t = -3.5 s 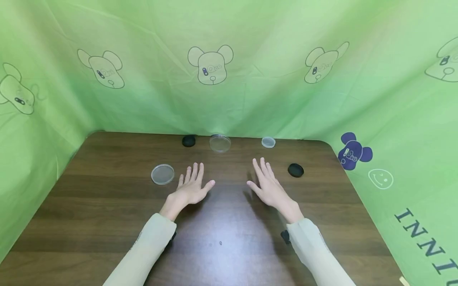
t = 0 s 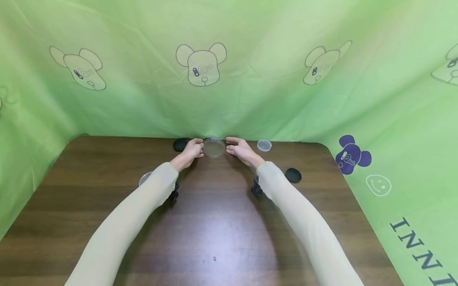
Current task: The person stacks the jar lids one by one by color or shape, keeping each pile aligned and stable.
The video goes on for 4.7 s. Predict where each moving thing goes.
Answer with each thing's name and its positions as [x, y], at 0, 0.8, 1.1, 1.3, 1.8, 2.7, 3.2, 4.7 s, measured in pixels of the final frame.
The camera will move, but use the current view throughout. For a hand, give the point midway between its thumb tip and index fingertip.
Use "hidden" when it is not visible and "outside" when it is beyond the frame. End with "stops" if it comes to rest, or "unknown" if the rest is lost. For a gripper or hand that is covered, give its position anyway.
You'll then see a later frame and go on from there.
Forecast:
large clear plastic lid: [214, 147] [213, 147] [213, 147] [214, 146] [214, 148] [212, 150] [212, 154] [219, 168]
left hand: [216, 142] [219, 146] [220, 147] [219, 147] [221, 149] [218, 150] [219, 155] [224, 168]
right hand: [239, 143] [234, 145] [233, 145] [232, 146] [233, 147] [231, 149] [232, 154] [239, 166]

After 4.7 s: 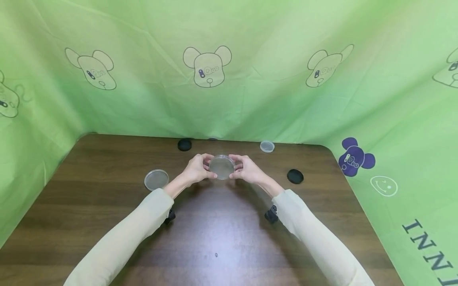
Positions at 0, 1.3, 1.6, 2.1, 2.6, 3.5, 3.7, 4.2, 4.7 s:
large clear plastic lid: [222, 167] [219, 189] [219, 193] [225, 197] stops
left hand: [227, 167] [223, 190] [225, 194] [230, 197] stops
right hand: [241, 166] [239, 188] [240, 192] [245, 194] [247, 197] stops

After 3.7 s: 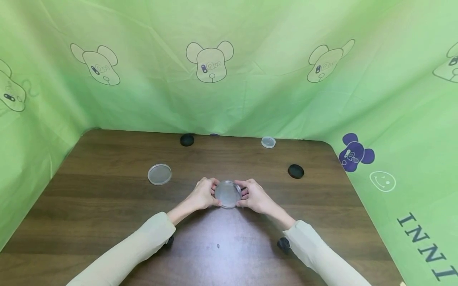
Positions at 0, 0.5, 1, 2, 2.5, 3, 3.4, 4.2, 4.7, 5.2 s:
left hand: [233, 194] [233, 194] [232, 194] [230, 193] [230, 189] [228, 189] [221, 187] [209, 182] [202, 181] [198, 183]
right hand: [248, 193] [248, 194] [249, 193] [251, 190] [254, 187] [256, 188] [256, 187] [250, 182] [241, 186] [230, 188]

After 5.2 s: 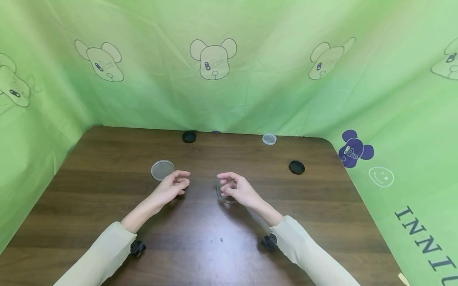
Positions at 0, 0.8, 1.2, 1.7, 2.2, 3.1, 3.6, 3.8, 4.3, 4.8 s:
left hand: [201, 179] [188, 176] [179, 172] [166, 166] [163, 163] [167, 164] [171, 167] [172, 167] stops
right hand: [232, 184] [218, 184] [212, 182] [197, 180] [190, 172] [187, 165] [184, 166] stops

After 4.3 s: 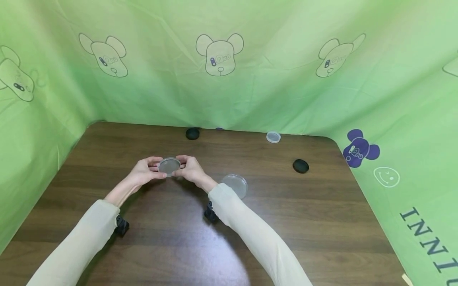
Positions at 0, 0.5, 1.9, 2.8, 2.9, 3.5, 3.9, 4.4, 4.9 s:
medium clear plastic lid: [169, 165] [169, 166] [171, 167] [178, 166] [179, 166] [185, 169] [188, 170] [193, 172] [201, 173]
left hand: [177, 167] [177, 168] [179, 167] [185, 166] [186, 167] [191, 170] [193, 171] [200, 172] [208, 173]
right hand: [186, 165] [186, 166] [190, 166] [197, 164] [198, 166] [204, 168] [205, 169] [212, 171] [219, 172]

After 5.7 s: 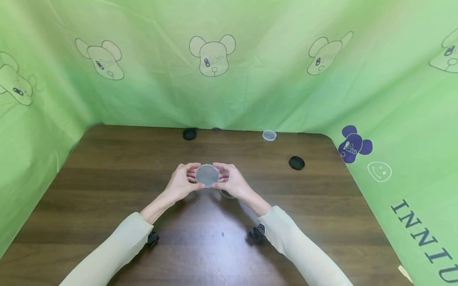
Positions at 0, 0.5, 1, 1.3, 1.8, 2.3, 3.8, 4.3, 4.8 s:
medium clear plastic lid: [208, 176] [214, 177] [218, 178] [222, 178] [227, 179] [231, 181] stops
left hand: [214, 176] [221, 177] [226, 178] [230, 179] [234, 178] [238, 180] stops
right hand: [225, 175] [231, 176] [237, 177] [241, 178] [245, 178] [249, 180] stops

